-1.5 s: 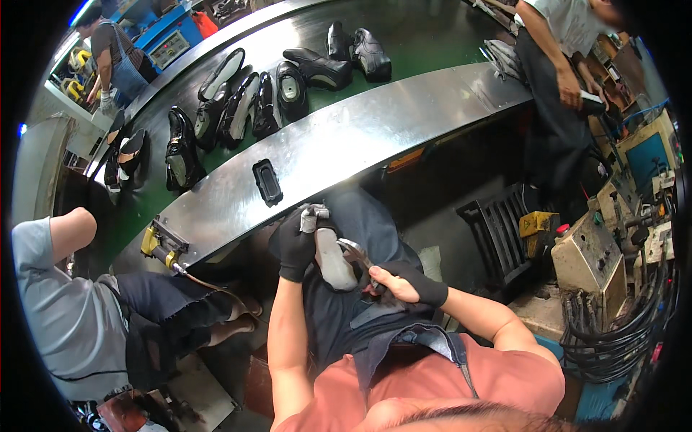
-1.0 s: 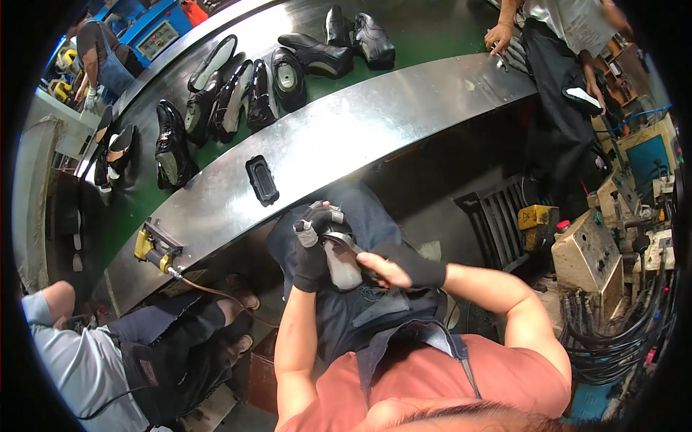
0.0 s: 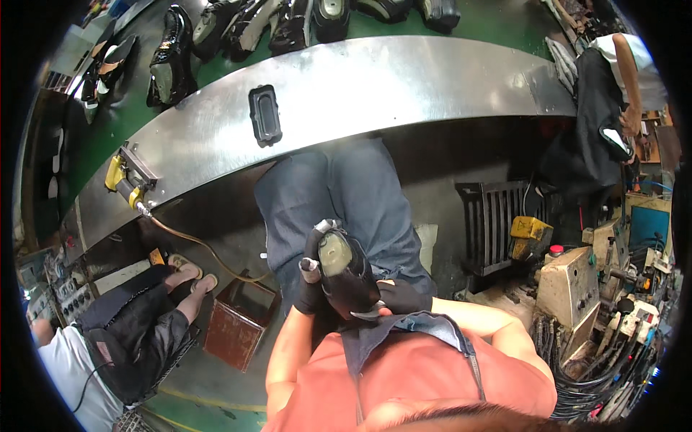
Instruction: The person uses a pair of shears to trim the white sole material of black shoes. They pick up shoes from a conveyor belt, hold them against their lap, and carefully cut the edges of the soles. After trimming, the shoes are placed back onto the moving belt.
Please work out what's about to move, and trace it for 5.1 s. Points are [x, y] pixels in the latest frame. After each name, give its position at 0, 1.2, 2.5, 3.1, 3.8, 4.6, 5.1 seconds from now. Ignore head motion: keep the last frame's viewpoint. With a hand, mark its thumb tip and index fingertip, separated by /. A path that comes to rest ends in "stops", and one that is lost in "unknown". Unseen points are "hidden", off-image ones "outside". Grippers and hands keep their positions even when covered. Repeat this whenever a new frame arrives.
metal pincer-like shears: [370, 314] [389, 208] [400, 234] [370, 228] [370, 228] [371, 225] [398, 238]
black leather shoe with white sole: [346, 274] [348, 216] [336, 231] [352, 197] [347, 205] [348, 206] [324, 206]
left hand: [299, 259]/[327, 225] [347, 206]/[325, 190] [337, 230]/[305, 196] [338, 217]/[351, 205] [317, 196]/[339, 214] [354, 242]/[325, 200] [339, 228]/[300, 190]
right hand: [374, 313]/[369, 297] [398, 220]/[419, 220] [414, 249]/[417, 267] [383, 236]/[394, 223] [386, 236]/[386, 247] [387, 239]/[401, 228] [403, 244]/[396, 262]

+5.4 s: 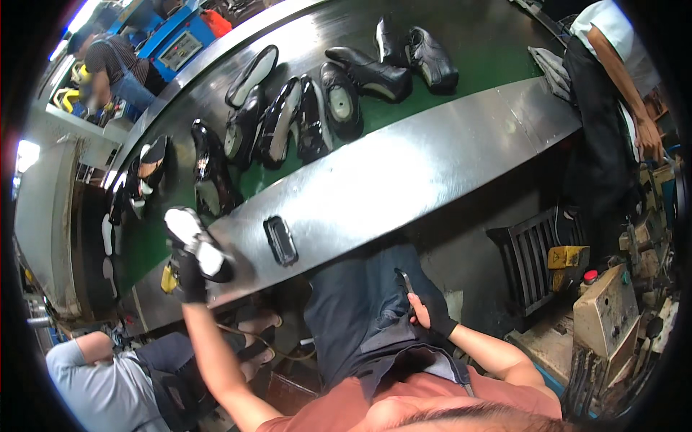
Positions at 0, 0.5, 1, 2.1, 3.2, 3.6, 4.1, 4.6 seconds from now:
metal pincer-like shears: [407, 285] [396, 272] [401, 274] [379, 317] [368, 332] [363, 322] [386, 374] [408, 381]
black leather shoe with white sole: [198, 244] [190, 188] stops
black leather shoe with white sole: [431, 59] [431, 59] [433, 71] [358, 307] [359, 309] [352, 314] [360, 351] [367, 366]
left hand: [192, 241]/[193, 236] [461, 88]/[439, 66] [419, 73]/[427, 72] [299, 294]/[344, 280] [307, 293]/[342, 281] [299, 298]/[339, 296] [307, 353]/[341, 320] [319, 365]/[361, 353]
right hand: [409, 295]/[412, 310] [397, 281]/[405, 303] [402, 280]/[401, 298] [387, 323]/[374, 326] [380, 330]/[373, 355] [368, 339]/[365, 338] [386, 382]/[378, 372] [398, 381]/[392, 366]

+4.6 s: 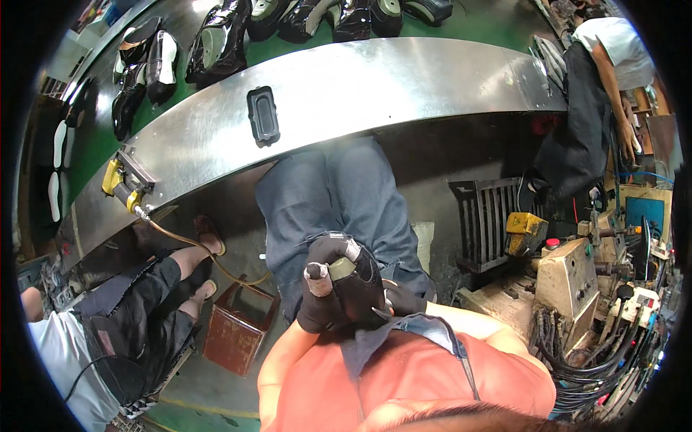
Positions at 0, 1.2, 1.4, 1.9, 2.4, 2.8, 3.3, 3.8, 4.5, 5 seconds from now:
metal pincer-like shears: [384, 312] [371, 213] [376, 204] [373, 231] [370, 236] [408, 238] [379, 238] [365, 244] [381, 219] [392, 232]
black leather shoe with white sole: [353, 283] [352, 201] [352, 207] [353, 201] [353, 202] [333, 239] [355, 210] [330, 198] [345, 205] [332, 213]
left hand: [309, 269]/[355, 260] [364, 226]/[329, 199] [356, 207]/[343, 189] [368, 222]/[334, 188] [358, 239]/[332, 223] [316, 291]/[292, 250] [359, 251]/[336, 218] [334, 222]/[308, 202] [341, 217]/[328, 197] [349, 236]/[321, 200]
right hand: [373, 313]/[365, 294] [386, 226]/[401, 220] [389, 212]/[404, 203] [393, 246]/[393, 235] [387, 252]/[395, 253] [417, 253]/[420, 263] [385, 248]/[396, 246] [381, 254]/[392, 242] [395, 237]/[407, 226] [400, 244]/[397, 258]

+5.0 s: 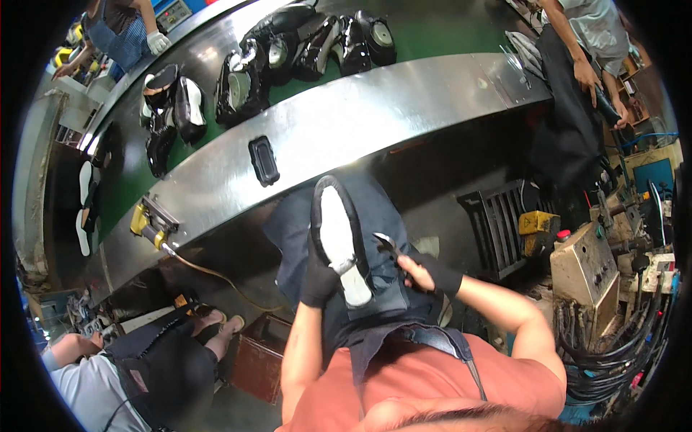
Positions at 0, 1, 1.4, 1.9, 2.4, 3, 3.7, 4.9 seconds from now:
metal pincer-like shears: [390, 249] [381, 214] [379, 218] [371, 215] [370, 215] [382, 238] [358, 248] [350, 248]
black leather shoe with white sole: [341, 241] [204, 95] stops
black lace-up shoe: [377, 39] [389, 19] [409, 26] [401, 16] [408, 33] stops
glossy black shoe with white sole: [353, 46] [353, 46] [353, 46] [353, 46] [351, 44] [324, 247] [334, 240] [333, 245]
left hand: [349, 256]/[323, 228] [408, 38]/[376, 31] [410, 49]/[386, 34] [414, 43]/[409, 36] [362, 68]/[348, 55] [314, 236]/[305, 215] [297, 219]/[329, 206] [297, 223]/[328, 216]
right hand: [398, 259]/[399, 273] [382, 218]/[385, 232] [382, 223]/[388, 242] [378, 219]/[384, 242] [375, 217]/[379, 240] [393, 246]/[387, 268] [364, 247]/[349, 273] [362, 260]/[363, 280]

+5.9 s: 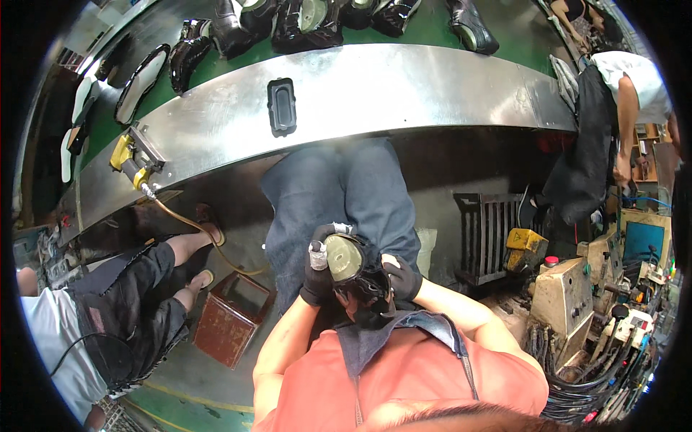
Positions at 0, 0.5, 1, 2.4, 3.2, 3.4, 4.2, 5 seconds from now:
metal pincer-like shears: [387, 294] [368, 239] [364, 241] [376, 235] [375, 238] [383, 238] [400, 268] [376, 241]
glossy black shoe with white sole: [355, 275] [344, 223] [352, 219] [365, 218] [356, 221] [354, 222] [306, 237] [344, 196]
left hand: [313, 245]/[340, 229] [337, 201]/[354, 200] [357, 217]/[361, 200] [357, 245]/[345, 220] [349, 263]/[334, 238] [340, 249]/[343, 244] [303, 220]/[273, 188] [346, 223]/[324, 199]
right hand: [382, 294]/[385, 281] [378, 254]/[380, 266] [361, 261]/[360, 252] [392, 251]/[408, 248] [390, 249]/[396, 248] [396, 252]/[401, 258] [416, 278]/[419, 288] [401, 260]/[407, 244]

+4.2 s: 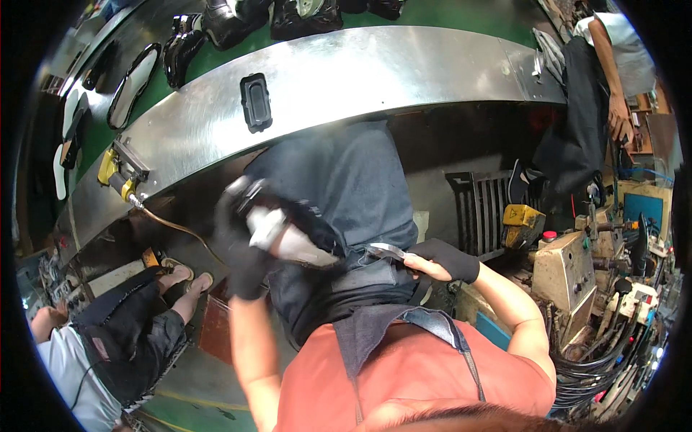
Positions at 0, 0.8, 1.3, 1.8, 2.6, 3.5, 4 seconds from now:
metal pincer-like shears: [388, 253] [361, 227] [376, 228] [387, 218] [368, 167] [384, 188] [378, 192]
glossy black shoe with white sole: [288, 229] [328, 184] [341, 197] [322, 201] [152, 64] stops
glossy black shoe with white sole: [387, 8] [387, 8] [387, 8] [387, 8] [387, 8] [406, 17] [337, 220]
left hand: [279, 212]/[248, 183] [331, 211]/[307, 189] [323, 200]/[320, 189] [333, 214]/[319, 192] [431, 12]/outside [365, 48]/[358, 24] [328, 198]/[326, 170]
right hand: [405, 262]/[411, 272] [389, 244]/[394, 228] [395, 242]/[411, 238] [397, 231]/[396, 246] [377, 176]/[378, 195] [388, 196]/[384, 216] [388, 206]/[382, 232]

